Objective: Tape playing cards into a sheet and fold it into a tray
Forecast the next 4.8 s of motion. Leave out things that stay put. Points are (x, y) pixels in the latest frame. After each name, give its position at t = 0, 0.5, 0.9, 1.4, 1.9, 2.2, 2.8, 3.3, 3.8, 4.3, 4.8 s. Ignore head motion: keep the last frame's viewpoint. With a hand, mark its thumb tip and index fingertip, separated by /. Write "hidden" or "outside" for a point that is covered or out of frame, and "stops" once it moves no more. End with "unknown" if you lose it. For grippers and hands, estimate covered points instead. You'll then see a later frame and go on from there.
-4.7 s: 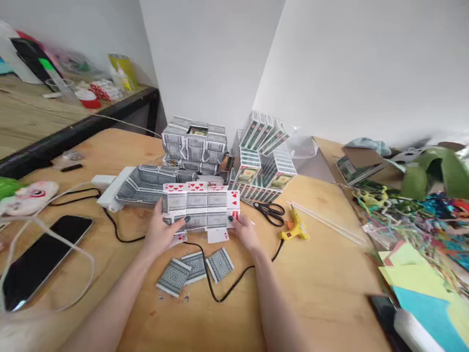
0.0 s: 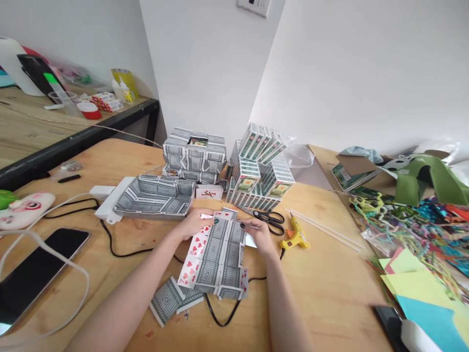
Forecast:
sheet of taped playing cards: (220, 254) (236, 235) (233, 228) (238, 222) (231, 237) (231, 231) stops
left hand: (219, 222)/(220, 220) (218, 216)/(220, 208) (214, 211)/(213, 201) (214, 216)/(215, 214) (205, 233)/(203, 240) (204, 232)/(208, 229) (193, 223)/(201, 224) (191, 222)/(202, 223) (210, 245)/(208, 223) (219, 259)/(216, 229) (202, 234)/(207, 222)

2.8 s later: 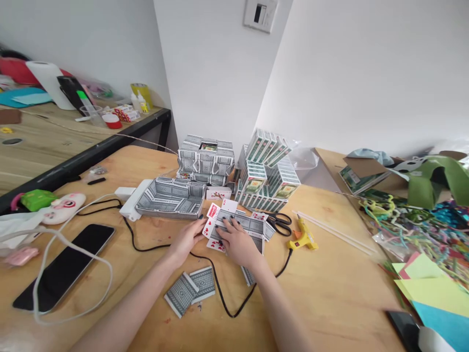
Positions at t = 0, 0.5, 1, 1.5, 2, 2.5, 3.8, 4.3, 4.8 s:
left hand: (206, 220)/(213, 221) (204, 219)/(214, 221) (221, 241)/(219, 221) (229, 254)/(226, 226) (213, 231)/(217, 220) (216, 228)/(219, 226) (219, 228)/(216, 238) (220, 225)/(221, 230) (218, 224)/(221, 221)
right hand: (224, 240)/(216, 230) (223, 240)/(216, 229) (225, 240)/(216, 228) (230, 240)/(225, 215) (224, 240)/(219, 223) (228, 234)/(224, 218) (225, 240)/(218, 225) (221, 238)/(222, 220) (220, 242)/(223, 218)

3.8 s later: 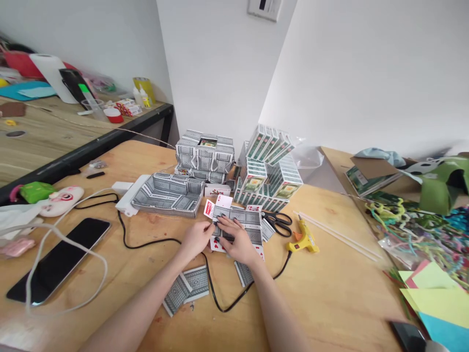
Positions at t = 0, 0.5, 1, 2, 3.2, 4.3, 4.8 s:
sheet of taped playing cards: (236, 228) (238, 229) (238, 232) (239, 233) (239, 236) (236, 237) (230, 234)
left hand: (216, 227)/(212, 237) (217, 224)/(218, 229) (215, 223)/(218, 220) (218, 228)/(223, 217) (218, 231)/(225, 218) (206, 227)/(214, 213) (197, 219)/(202, 205)
right hand: (221, 240)/(214, 224) (216, 237)/(219, 219) (215, 241)/(220, 217) (222, 243)/(230, 210) (217, 241)/(222, 216) (262, 243)/(266, 236) (256, 233)/(262, 224)

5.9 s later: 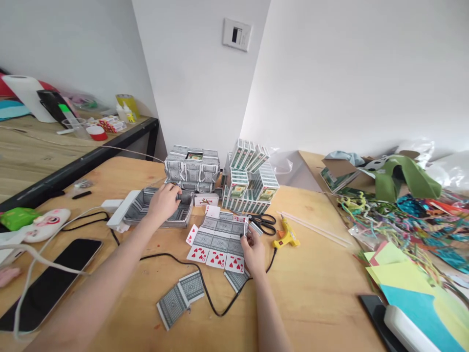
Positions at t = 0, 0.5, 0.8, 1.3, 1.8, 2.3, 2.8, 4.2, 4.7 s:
sheet of taped playing cards: (219, 240) (219, 239) (216, 237) (219, 238) (218, 238) (220, 237) (210, 236) stops
gray-backed playing card piece: hidden hidden (186, 184) (219, 219) (189, 209) (250, 234) (254, 234) stops
left hand: (178, 200)/(181, 195) (177, 195)/(178, 197) (178, 190)/(174, 182) (213, 216)/(216, 210) (185, 203)/(185, 199) (230, 233)/(233, 229) (220, 243)/(225, 228) (237, 241)/(243, 235) (236, 243)/(244, 238)
right hand: (244, 237)/(247, 227) (244, 236)/(247, 226) (245, 235)/(251, 226) (245, 236)/(237, 236) (252, 234)/(246, 232) (253, 234)/(250, 231) (257, 232)/(256, 232) (257, 234)/(262, 224) (257, 235)/(263, 223)

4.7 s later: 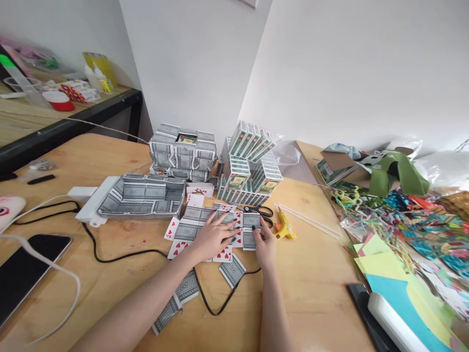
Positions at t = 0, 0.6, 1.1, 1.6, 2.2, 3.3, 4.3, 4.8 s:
gray-backed playing card piece: (251, 232) (251, 231) (250, 228) (242, 230) (242, 232) (254, 232) stops
left hand: (233, 238)/(241, 233) (232, 238)/(240, 233) (238, 250)/(240, 216) (238, 256)/(236, 211) (238, 257)/(237, 213) (237, 237)/(242, 234) unknown
right hand: (255, 229)/(260, 217) (254, 229)/(261, 215) (253, 228)/(261, 211) (244, 231)/(251, 212) (244, 227)/(241, 223) (257, 228)/(264, 214) stops

